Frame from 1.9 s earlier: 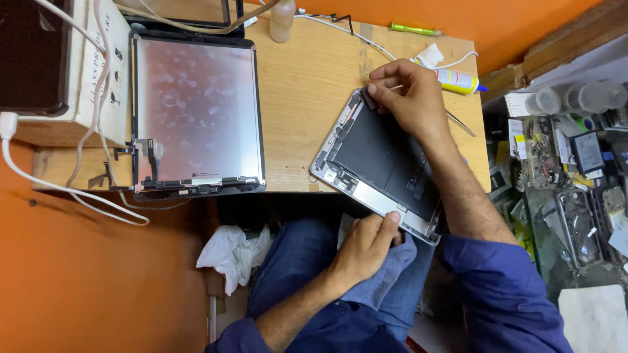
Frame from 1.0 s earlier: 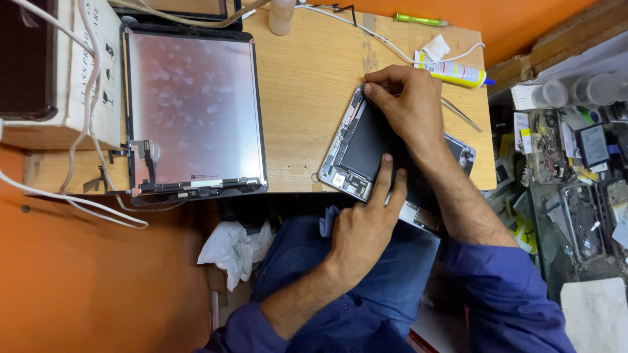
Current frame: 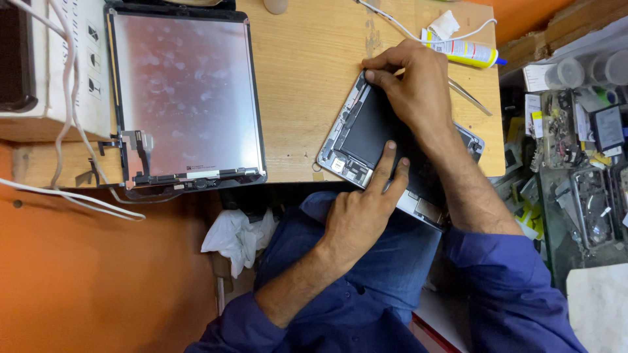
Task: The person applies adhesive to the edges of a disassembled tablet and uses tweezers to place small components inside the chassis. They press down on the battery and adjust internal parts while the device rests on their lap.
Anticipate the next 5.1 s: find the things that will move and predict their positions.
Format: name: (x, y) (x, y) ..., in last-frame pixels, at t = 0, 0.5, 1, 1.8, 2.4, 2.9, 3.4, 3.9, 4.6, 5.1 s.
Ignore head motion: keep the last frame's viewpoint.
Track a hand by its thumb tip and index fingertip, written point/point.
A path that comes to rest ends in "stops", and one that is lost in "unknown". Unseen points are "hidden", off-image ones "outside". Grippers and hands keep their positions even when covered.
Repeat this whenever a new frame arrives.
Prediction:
small razor blade: (367, 71) (364, 80) (359, 83) (356, 85) (357, 84) (356, 87) stops
right hand: (368, 76)/(369, 61) (364, 83)/(367, 68) (361, 85)/(362, 71) (358, 89)/(362, 77) (358, 89)/(362, 78) (357, 91)/(363, 80) (357, 90)/(361, 78) (357, 93)/(360, 80) (353, 93)/(354, 80) (353, 93)/(355, 81)

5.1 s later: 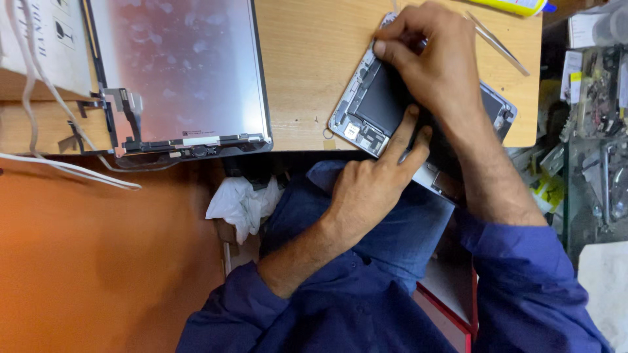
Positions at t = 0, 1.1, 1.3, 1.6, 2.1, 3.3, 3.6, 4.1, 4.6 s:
small razor blade: (377, 42) (369, 57) (365, 64) (363, 66) (358, 76) (353, 85) (354, 83) stops
left hand: (396, 158)/(422, 133) (394, 158)/(422, 131) (394, 161)/(422, 134) (393, 163)/(424, 137) (394, 165)/(421, 139) (397, 164)/(412, 146) (401, 164)/(408, 154) stops
right hand: (377, 47)/(382, 31) (376, 52)/(378, 35) (374, 61)/(376, 49) (372, 63)/(374, 47) (364, 74)/(368, 59) (359, 86)/(365, 72) (357, 79)/(361, 60) (361, 90)/(366, 78) (357, 88)/(359, 72)

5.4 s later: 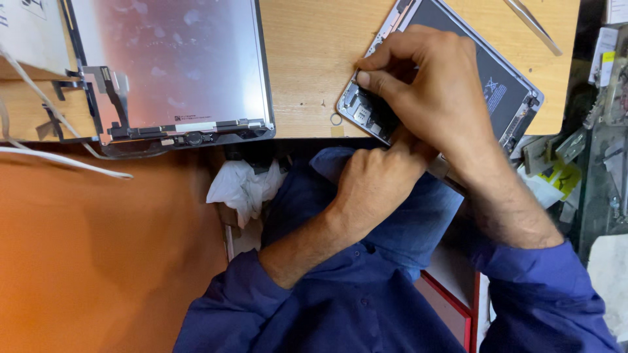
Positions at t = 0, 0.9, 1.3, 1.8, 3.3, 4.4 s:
small razor blade: (360, 72) (346, 89) (351, 77) (345, 89) (335, 98) (330, 100)
left hand: (413, 155)/(423, 139) (410, 161)/(406, 168) (407, 162)/(404, 167) (403, 168)/(401, 174) (405, 165)/(401, 172) (410, 149)/(439, 123)
right hand: (366, 77)/(370, 62) (352, 87)/(356, 71) (355, 85)/(357, 67) (355, 88)/(359, 77) (342, 101)/(345, 85) (347, 102)/(337, 90)

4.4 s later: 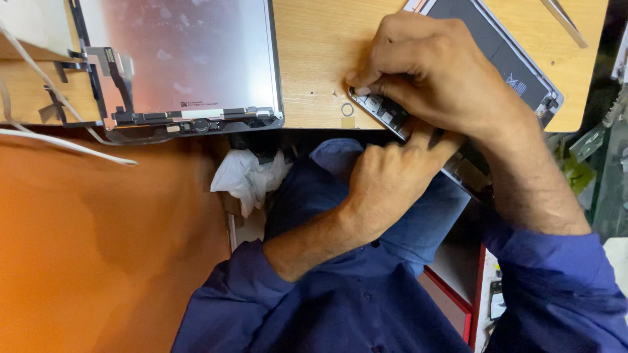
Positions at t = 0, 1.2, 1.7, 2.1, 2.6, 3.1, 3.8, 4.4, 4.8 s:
open tablet chassis with black battery: (453, 81) (457, 96) (462, 90) (462, 90) (466, 84) (468, 81) (470, 79) (470, 80) (473, 89)
small razor blade: (353, 90) (400, 109) (463, 38) outside outside outside outside outside outside
left hand: (430, 146)/(463, 120) (432, 152)/(456, 133) (409, 217)/(407, 196) (443, 163)/(487, 137) (440, 140)/(464, 110) (440, 140)/(462, 113) (438, 140)/(462, 114) (436, 141)/(463, 111) (433, 144)/(460, 114)
right hand: (370, 93)/(362, 80) (418, 111)/(416, 99) (479, 49)/(485, 23) outside outside outside outside outside outside

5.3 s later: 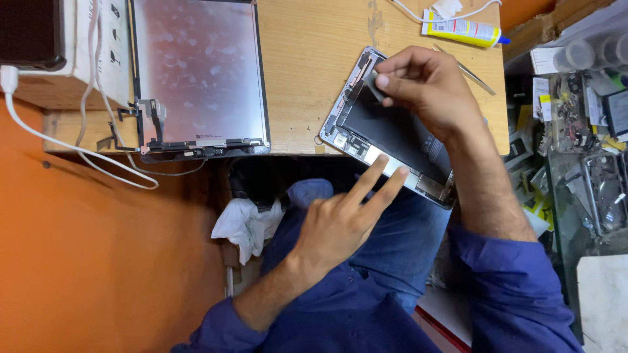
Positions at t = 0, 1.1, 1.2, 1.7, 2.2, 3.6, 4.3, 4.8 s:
small razor blade: (376, 88) (357, 233) (361, 230) (352, 239) (483, 129) (439, 65) stops
blue cleaning cloth: (309, 193) (309, 193) (309, 193) (342, 266) (327, 261) (380, 276) stops
metal tweezers: (469, 73) (469, 73) (469, 73) (469, 73) (469, 73) (479, 82) (530, 220) (560, 182)
left hand: (368, 203)/(397, 173) (340, 239)/(344, 210) (345, 239)/(349, 211) (354, 247)/(352, 227) (324, 239)/(328, 229) (365, 259)/(358, 232) (339, 236)/(335, 229) (339, 232)/(335, 228)
right hand: (380, 81)/(380, 72) (368, 240)/(372, 226) (372, 236)/(375, 223) (375, 243)/(376, 232) (500, 132)/(513, 124) (501, 102)/(514, 88) (593, 215)/(574, 217) (550, 173)/(568, 169)

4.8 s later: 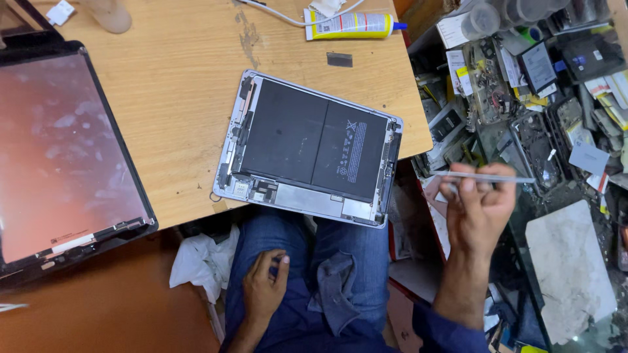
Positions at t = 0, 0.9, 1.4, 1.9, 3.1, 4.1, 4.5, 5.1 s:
blue cleaning cloth: (336, 291) (336, 291) (336, 291) (336, 291) (313, 263) (287, 202) (291, 206) (335, 244)
metal tweezers: (481, 176) (432, 97) (466, 105) (483, 218) (423, 260) (441, 109) (447, 111) (396, 225)
left hand: (286, 257)/(282, 253) (279, 255)/(277, 254) (280, 259)/(278, 257) (312, 255)/(310, 249) (302, 273)/(300, 262) (273, 193)/(261, 178) (274, 201)/(262, 187) (333, 255)/(319, 240)
right hand: (469, 168)/(488, 158) (403, 104)/(418, 92) (453, 106)/(464, 100) (475, 219)/(485, 209) (402, 262)/(418, 249) (408, 116)/(431, 100) (414, 113)/(435, 107) (362, 236)/(381, 220)

